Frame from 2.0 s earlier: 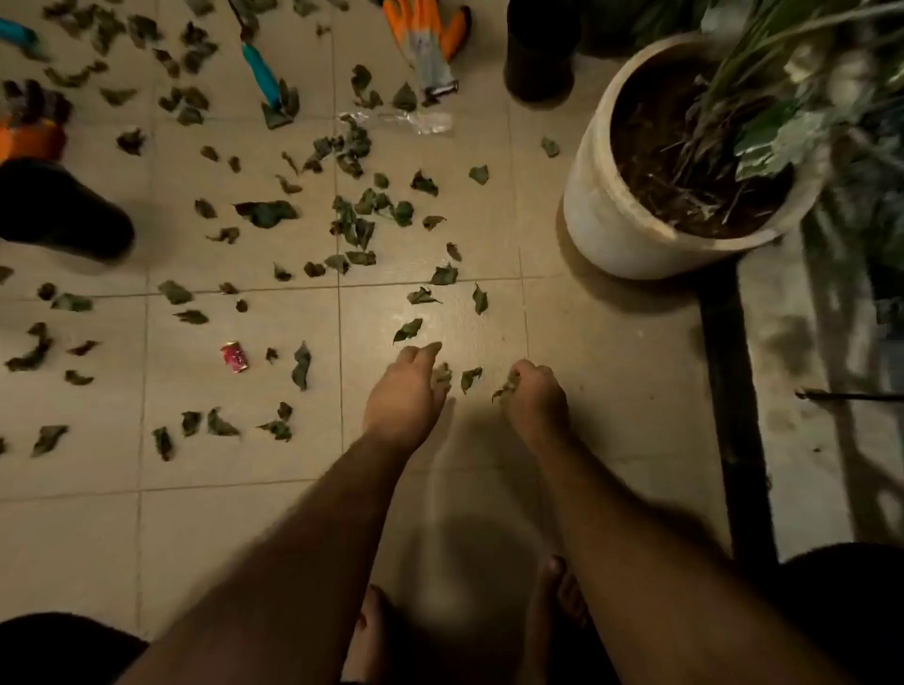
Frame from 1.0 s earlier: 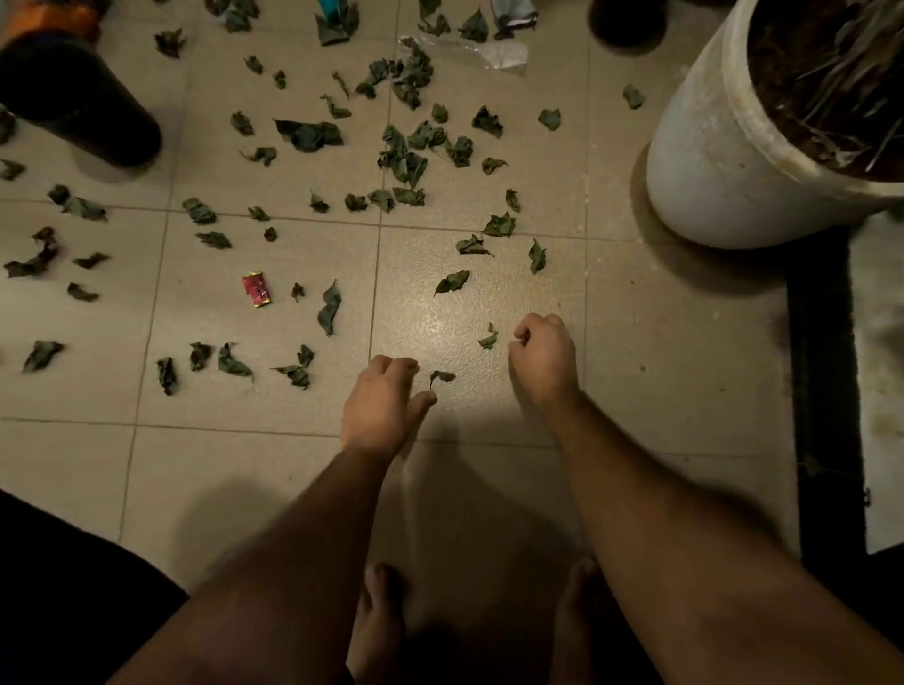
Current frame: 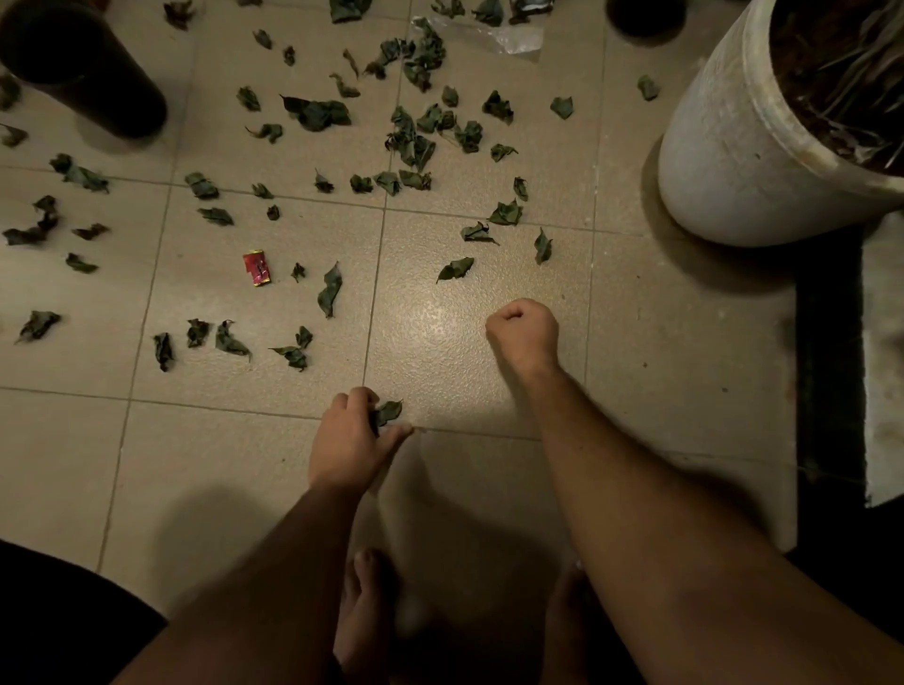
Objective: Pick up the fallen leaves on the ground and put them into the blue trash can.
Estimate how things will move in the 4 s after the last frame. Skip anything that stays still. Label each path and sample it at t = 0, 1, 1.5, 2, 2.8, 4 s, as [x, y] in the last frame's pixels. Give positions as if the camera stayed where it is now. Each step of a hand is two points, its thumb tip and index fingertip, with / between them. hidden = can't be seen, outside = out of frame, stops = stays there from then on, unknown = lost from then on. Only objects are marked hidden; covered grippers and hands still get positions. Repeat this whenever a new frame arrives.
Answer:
bunch of dry green leaves: [384, 414] [456, 265] [433, 249] [453, 222] [428, 212] [302, 249]
bunch of dry green leaves: [508, 316] [556, 267] [551, 243] [560, 252] [539, 230] [502, 183]
left hand: [406, 421]/[375, 400] [462, 253]/[452, 241] [441, 238]/[440, 253] [466, 223]/[457, 207] [444, 204]/[445, 193] [329, 226]/[322, 236]
right hand: [495, 326]/[492, 324] [546, 255]/[544, 263] [532, 241]/[549, 250] [562, 239]/[552, 238] [541, 180]/[534, 209] [485, 187]/[487, 192]

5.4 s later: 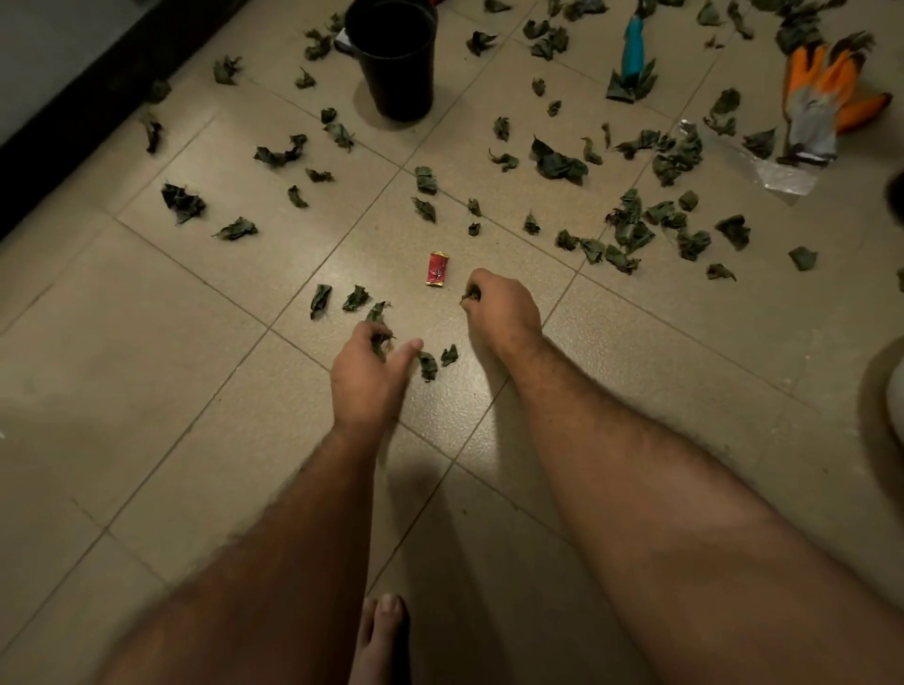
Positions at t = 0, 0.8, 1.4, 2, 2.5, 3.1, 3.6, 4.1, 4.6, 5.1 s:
bunch of dry green leaves: [380, 340] [373, 347] [368, 349] [361, 315] [343, 327] [281, 327] [323, 296] [365, 258] [218, 198] outside
bunch of dry green leaves: [472, 294] [489, 314] [461, 335] [476, 340] [455, 321] [375, 304] [435, 311] [463, 299] [370, 103] outside
left hand: [418, 338]/[389, 330] [394, 340]/[395, 334] [361, 334]/[360, 333] [385, 304]/[347, 314] [345, 329]/[347, 345] [277, 322]/[277, 319] [333, 298]/[301, 294] [374, 254]/[372, 239] unknown
right hand: [467, 296]/[472, 290] [481, 298]/[469, 289] [438, 357]/[446, 339] [453, 326]/[445, 312] [424, 286]/[437, 301] [353, 309]/[359, 294] [397, 284]/[409, 294] [434, 264]/[455, 261] unknown

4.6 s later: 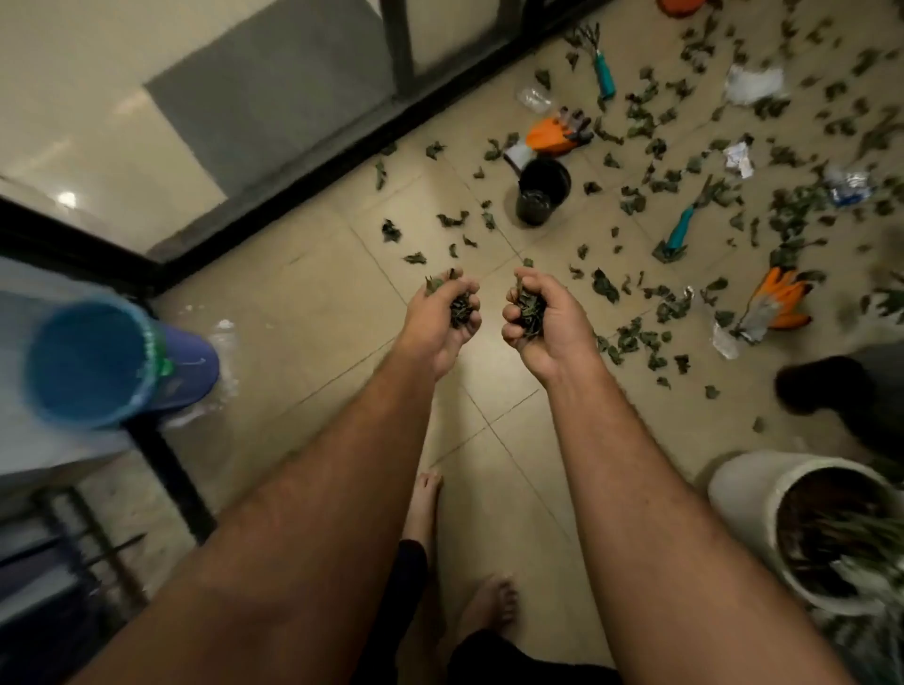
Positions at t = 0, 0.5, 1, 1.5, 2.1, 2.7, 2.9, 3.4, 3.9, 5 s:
bunch of dry green leaves: [456, 304] [324, 248] [184, 333] [91, 392] [150, 379] [153, 374] [153, 374] [153, 374] hidden hidden
bunch of dry green leaves: [530, 309] [406, 223] [257, 256] [134, 343] [171, 353] [155, 358] [155, 358] [155, 358] hidden hidden
left hand: [467, 284]/[461, 276] [249, 155]/[242, 145] outside/[17, 278] outside [21, 375]/[46, 377] outside/[24, 399] outside/[34, 379] [188, 255]/[204, 263] [386, 201]/[369, 185] [387, 233]/[390, 207]
right hand: [521, 285]/[516, 274] [316, 132]/[303, 121] [47, 187]/[42, 177] outside [74, 343]/[70, 348] [36, 315]/[59, 338] [40, 312]/[67, 328] [285, 246]/[307, 247] [480, 231]/[499, 228] [411, 250]/[417, 239]

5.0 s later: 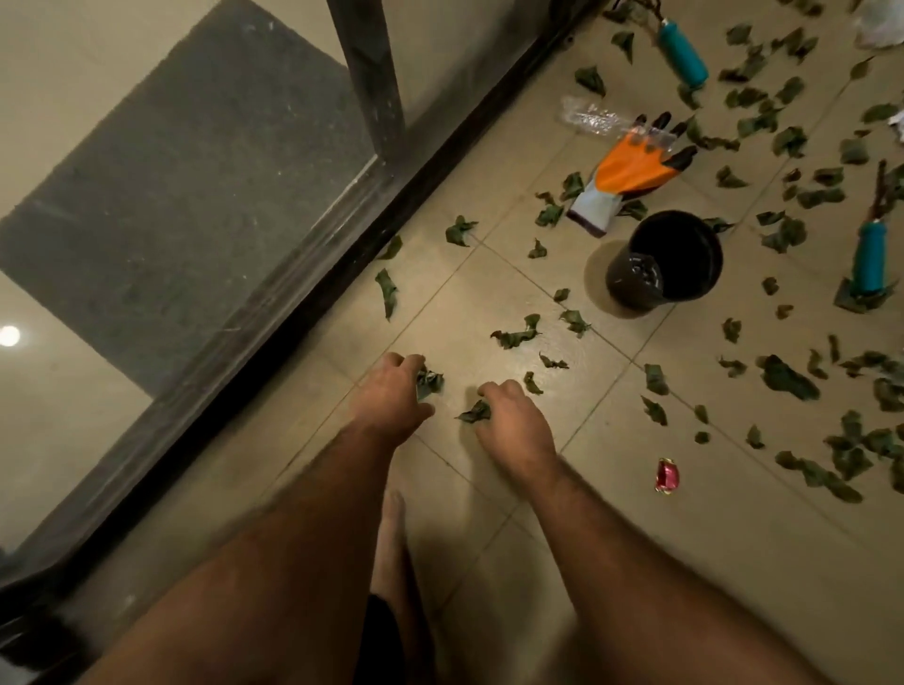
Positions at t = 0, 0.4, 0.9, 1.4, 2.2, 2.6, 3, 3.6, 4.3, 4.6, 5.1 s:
bunch of crumpled green leaves: [428, 381] [429, 381] [428, 371] [457, 342] [509, 340] [484, 329] [521, 313] [473, 311] [415, 309] [374, 305] [386, 283]
bunch of crumpled green leaves: [476, 412] [468, 409] [537, 389] [537, 373] [591, 370] [551, 358] [588, 380] [596, 351] [570, 324] [520, 343] [481, 290]
left hand: [434, 406]/[423, 355] [445, 395]/[420, 354] [439, 374]/[431, 371] [480, 338]/[475, 345] [515, 353]/[503, 348] [496, 334]/[489, 332] [544, 316]/[526, 304] [516, 311]/[508, 310] [432, 299]/[428, 307] [392, 301]/[372, 297] [400, 283]/[372, 280]
right hand: [480, 420]/[480, 391] [461, 413]/[462, 399] [538, 373]/[523, 381] [518, 386]/[538, 381] [575, 353]/[579, 381] [545, 361]/[555, 359] [597, 363]/[586, 368] [603, 324]/[594, 331] [558, 329]/[562, 334] [511, 322]/[498, 317] [473, 270]/[466, 262]

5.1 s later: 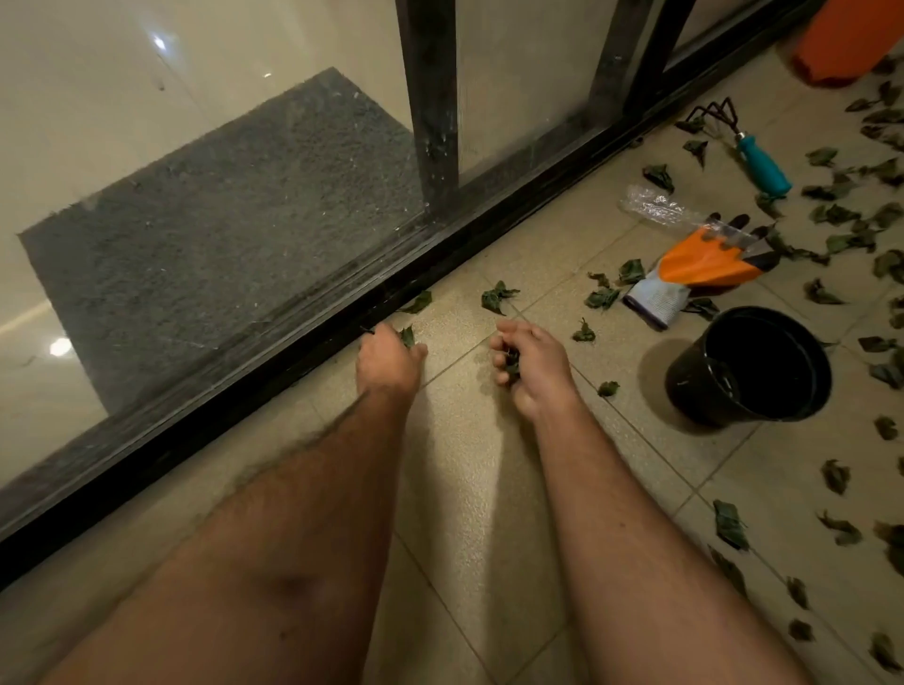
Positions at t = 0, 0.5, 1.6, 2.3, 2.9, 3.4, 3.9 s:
bunch of crumpled green leaves: [404, 338] [397, 320] [436, 314] [565, 316] [588, 341] [645, 453] [726, 494]
bunch of crumpled green leaves: [511, 364] [494, 295] [556, 394] [626, 395] [678, 539] [783, 590] [827, 648]
left hand: [419, 340]/[389, 332] [405, 320]/[395, 306] [450, 316]/[451, 320] [590, 324]/[572, 316] [597, 354]/[582, 349] [657, 465]/[665, 439] [751, 529]/[718, 498]
right hand: [507, 337]/[500, 327] [479, 302]/[503, 290] [543, 366]/[558, 367] [598, 395]/[596, 397] [663, 497]/[669, 486] [741, 564]/[759, 581] [834, 615]/[831, 625]

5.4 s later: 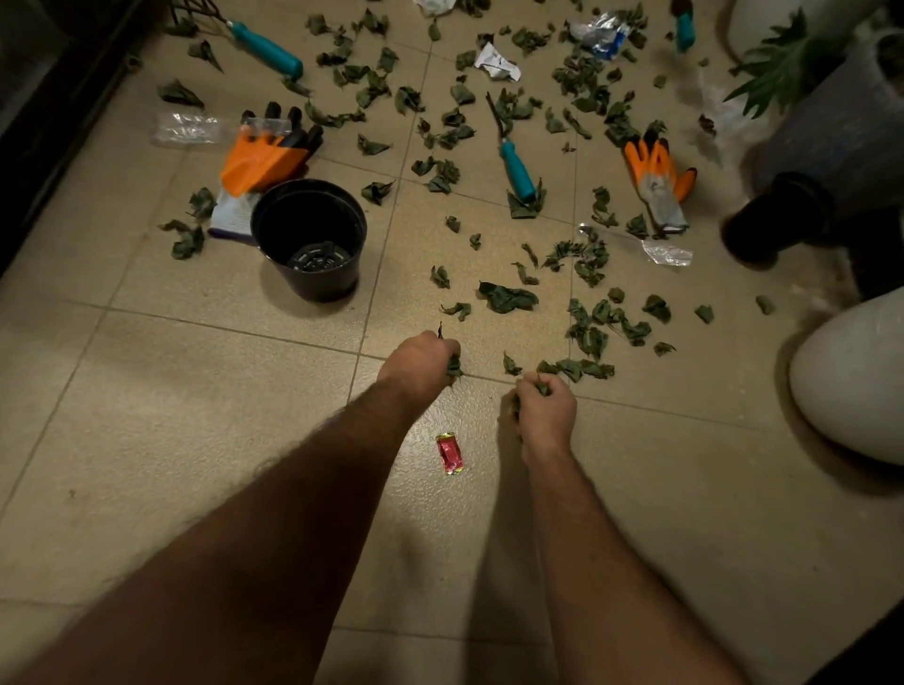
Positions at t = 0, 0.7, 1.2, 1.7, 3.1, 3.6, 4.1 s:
bunch of crumpled green leaves: [452, 363] [420, 319] [314, 354] hidden hidden hidden hidden
bunch of crumpled green leaves: [537, 391] [483, 369] [438, 370] hidden hidden hidden hidden
left hand: [450, 371]/[454, 348] [442, 324]/[439, 323] [313, 319]/[312, 307] unknown
right hand: [524, 383]/[523, 374] [481, 343]/[479, 350] [426, 309]/[432, 333] unknown

